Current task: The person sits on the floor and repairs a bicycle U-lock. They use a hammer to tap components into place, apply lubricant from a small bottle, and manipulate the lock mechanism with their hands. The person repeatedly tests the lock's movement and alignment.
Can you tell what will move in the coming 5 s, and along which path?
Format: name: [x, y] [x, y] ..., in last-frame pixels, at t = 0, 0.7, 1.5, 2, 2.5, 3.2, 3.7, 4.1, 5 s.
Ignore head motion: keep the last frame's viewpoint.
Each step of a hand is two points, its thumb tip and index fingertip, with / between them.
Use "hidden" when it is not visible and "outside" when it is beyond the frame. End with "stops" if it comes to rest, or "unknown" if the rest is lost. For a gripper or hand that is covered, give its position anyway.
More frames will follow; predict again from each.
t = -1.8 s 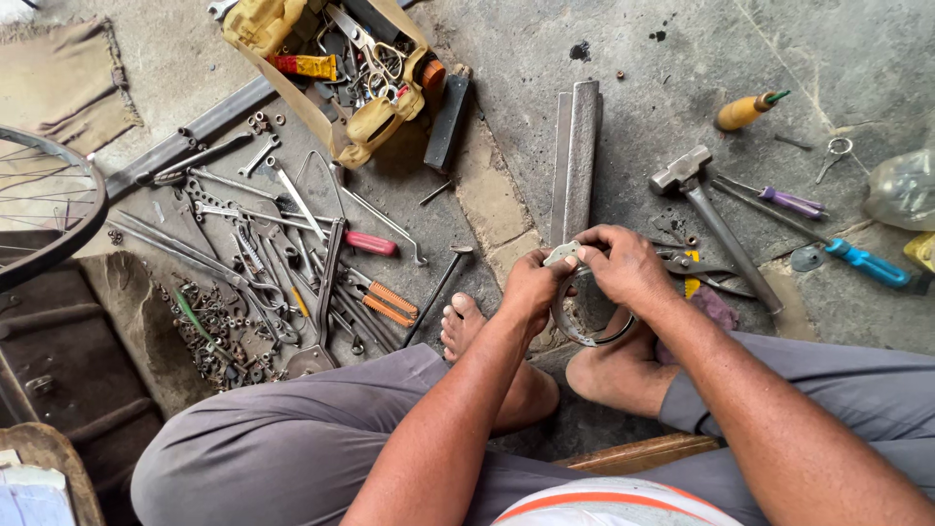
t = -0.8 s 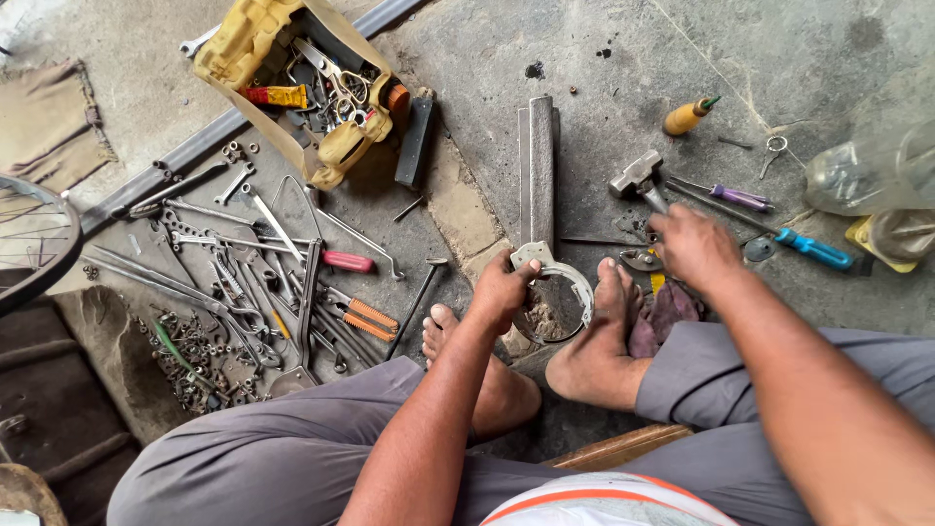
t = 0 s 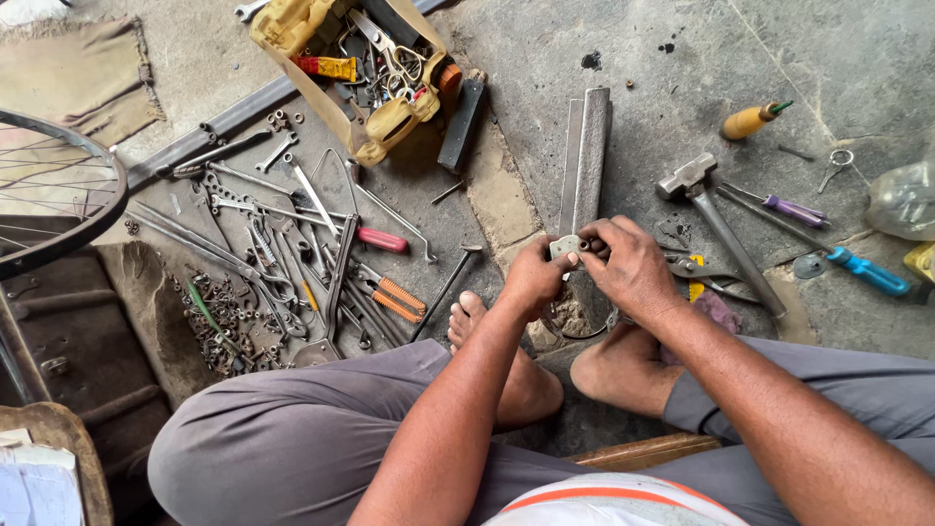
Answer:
steel hammer: [716, 221] [692, 205] [654, 248] [650, 244] [694, 225] stops
right hand: [580, 255]/[585, 235] [687, 216]/[707, 210] [638, 254]/[655, 247] [637, 246]/[654, 237] [672, 203]/[689, 178] [662, 153]/[678, 140] [626, 90]/[635, 71] [597, 230]/[598, 214] [581, 250]/[585, 230]

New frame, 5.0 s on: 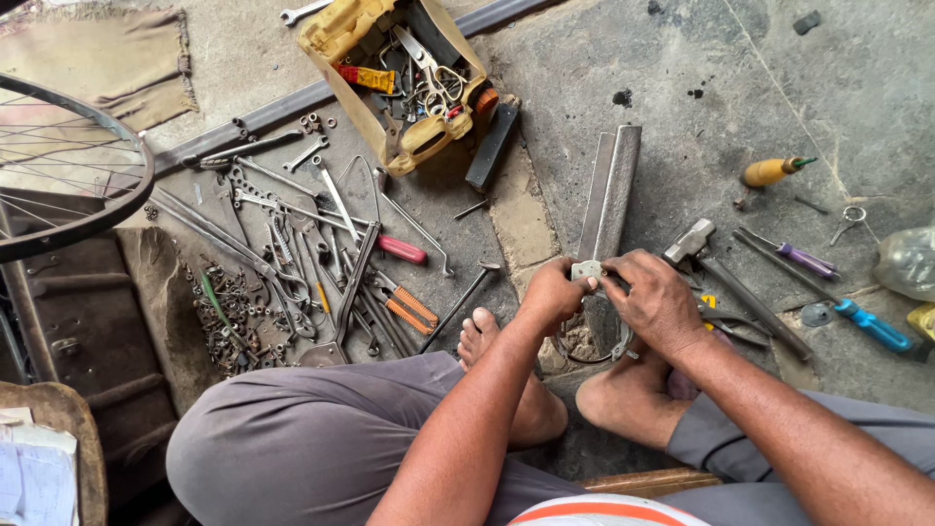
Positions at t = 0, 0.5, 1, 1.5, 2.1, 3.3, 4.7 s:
silver ring-shaped bicycle lock: [593, 304] [597, 311] [600, 308] [597, 307] [598, 305] [598, 316] [632, 327]
steel hammer: [725, 279] [718, 276] [669, 307] [681, 299] [646, 276] [689, 292] [754, 285]
left hand: [595, 282]/[583, 269] [595, 282]/[583, 268] [598, 281]/[588, 267] [596, 278]/[588, 267] [596, 280]/[587, 265] [596, 279]/[592, 271] [626, 271]/[633, 273]
right hand: [602, 283]/[607, 264] [693, 282]/[725, 258] [650, 308]/[665, 286] [656, 291]/[675, 292] [621, 270]/[634, 258] [665, 281]/[681, 276] [653, 292]/[653, 275]

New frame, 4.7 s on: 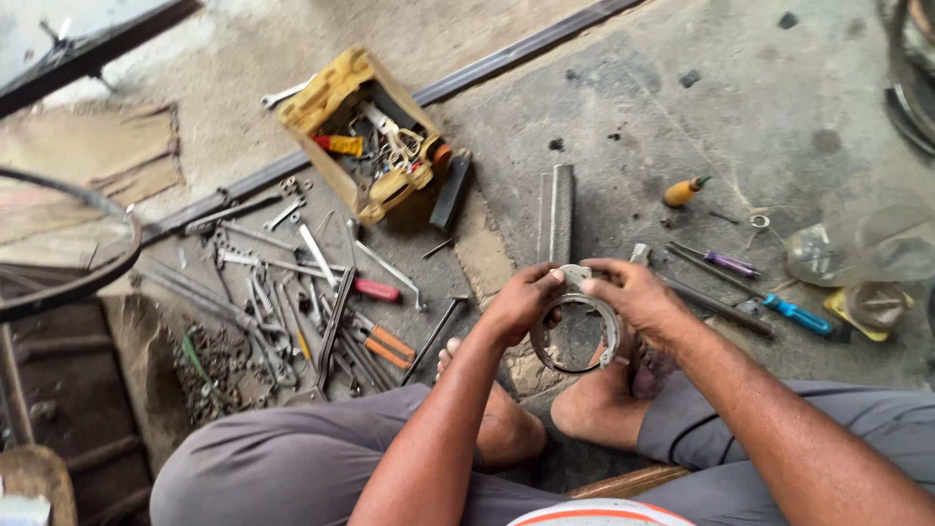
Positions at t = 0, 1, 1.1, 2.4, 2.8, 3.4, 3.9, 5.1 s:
silver ring-shaped bicycle lock: [574, 320] [590, 286] [583, 281] [460, 220] [323, 174] [410, 184] [446, 196] [520, 210]
steel hammer: [687, 292] [687, 292] [687, 292] [687, 292] [687, 292] [687, 292] [678, 279] [597, 276]
steel rail anvil block: [557, 226] [557, 226] [557, 226] [557, 226] [557, 226] [529, 214] [511, 219] [511, 219]
key ring with key: [758, 224] [762, 210] [756, 208] [716, 211] [714, 220] [741, 216] stops
left hand: [560, 270]/[570, 274] [583, 248]/[579, 261] [581, 244]/[575, 259] [357, 175]/[430, 185] [239, 174]/[287, 162] [350, 164]/[385, 163] [392, 163]/[418, 170] [498, 165]/[509, 181]
right hand: [584, 284]/[585, 272] [763, 219]/[775, 211] [761, 218]/[771, 211] [707, 203]/[698, 211] [741, 216]/[759, 217] [508, 246]/[547, 219] [646, 277]/[647, 265] [587, 303]/[598, 288]

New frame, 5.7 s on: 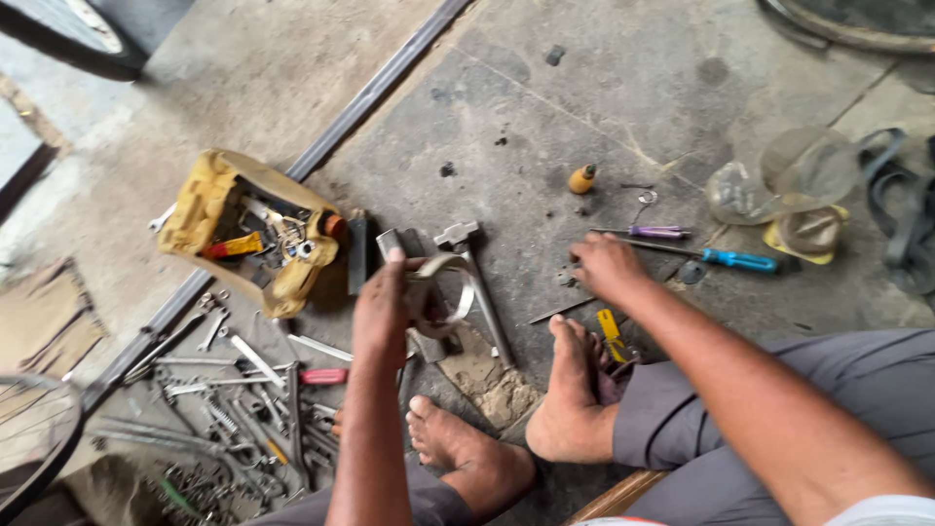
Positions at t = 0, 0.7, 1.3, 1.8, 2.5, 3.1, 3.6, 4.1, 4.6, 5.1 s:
silver ring-shaped bicycle lock: [438, 295] [495, 339] [491, 347] [490, 346] [504, 337] [523, 314] [492, 268] [532, 267] [522, 297] [521, 275]
small silver key: hidden [554, 260] [500, 317] [493, 317] hidden hidden hidden hidden hidden hidden
left hand: [394, 251]/[430, 263] [432, 262]/[475, 288] [450, 274]/[491, 308] [445, 277]/[491, 307] [477, 282]/[507, 313] [507, 282]/[522, 286] [483, 285]/[466, 245] [528, 300]/[509, 257] [487, 299]/[492, 275] [490, 285]/[494, 258]
right hand: [574, 276]/[572, 259] [556, 258]/[546, 247] [509, 318]/[504, 297] [505, 320]/[497, 300] [502, 325]/[515, 310] [522, 279]/[547, 281] [538, 314]/[533, 285] [522, 333]/[531, 300] [553, 328]/[560, 254] [539, 318]/[546, 258]

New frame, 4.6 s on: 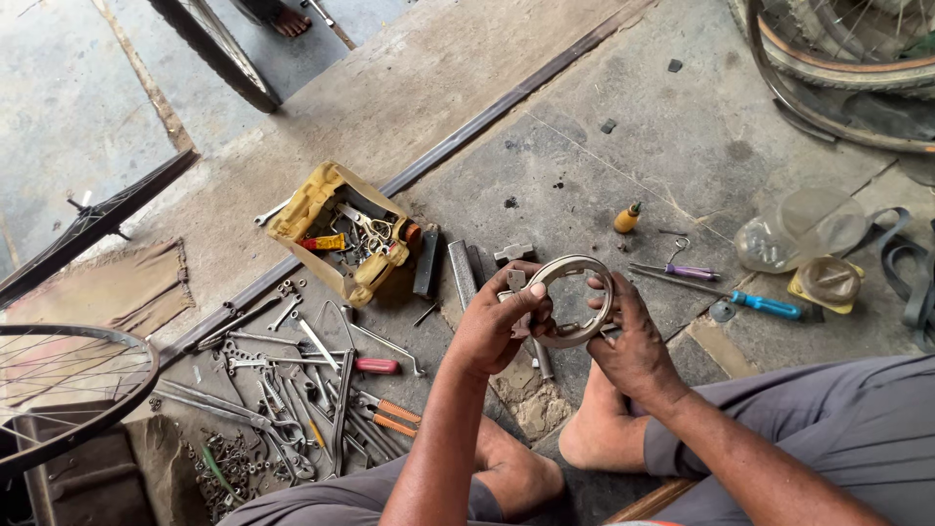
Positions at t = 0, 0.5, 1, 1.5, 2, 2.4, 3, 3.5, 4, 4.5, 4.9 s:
silver ring-shaped bicycle lock: [567, 301] [566, 284] [565, 292] [568, 288] [549, 279] [559, 282] [574, 287] [558, 287] [554, 278] [589, 327] [604, 351]
left hand: [539, 290]/[543, 274] [543, 278]/[546, 261] [490, 259]/[539, 261] [504, 261]/[506, 264] [454, 258]/[512, 253] [475, 263]/[535, 245] [536, 284]/[554, 254] [504, 270]/[540, 264] [508, 274]/[523, 248] [574, 298]/[585, 290] [573, 286]/[578, 317]
right hand: [590, 342]/[604, 271] [575, 333]/[588, 279] [583, 340]/[592, 286] [597, 323]/[601, 304] [578, 337]/[589, 284] [586, 327]/[597, 325] [556, 315]/[570, 303] [618, 270]/[606, 255] [549, 378]/[545, 372] [621, 290]/[612, 293] [613, 306]/[632, 323]

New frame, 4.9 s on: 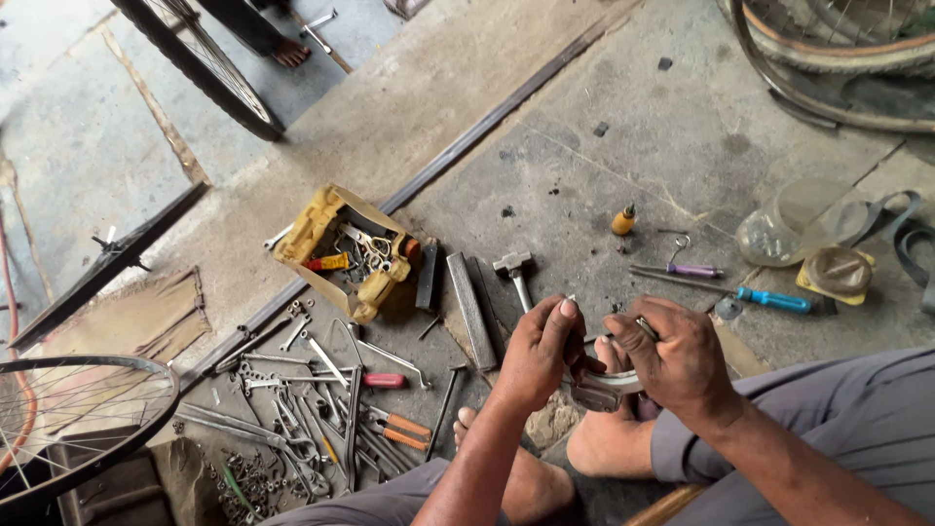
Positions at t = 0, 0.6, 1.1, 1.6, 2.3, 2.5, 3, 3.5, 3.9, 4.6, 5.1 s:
silver ring-shaped bicycle lock: [602, 365] [603, 306] [588, 298] [581, 320] [576, 315] [572, 321] [559, 340] [588, 332] [566, 348] [532, 299] [519, 282]
small yellow oil bottle: [624, 221] [624, 221] [624, 221] [624, 221] [624, 221] [624, 221] [624, 221] [624, 221] [624, 221] [620, 231] [605, 279]
left hand: [568, 302]/[576, 332] [575, 312]/[604, 308] [588, 325]/[593, 311] [542, 299]/[569, 307] [525, 295]/[530, 304] [471, 300]/[522, 294] [534, 330]/[556, 295] [559, 329]/[580, 303] [525, 309]/[555, 330] [484, 281]/[523, 291] [449, 280]/[507, 274]
right hand: [606, 320]/[629, 336] [659, 258]/[631, 287] [588, 349]/[612, 289] [611, 350]/[614, 282] [621, 346]/[617, 291] [613, 351]/[610, 304] [568, 362]/[556, 344] [597, 364]/[581, 344] [691, 264]/[688, 263] [607, 238]/[630, 214] [596, 299]/[607, 237]

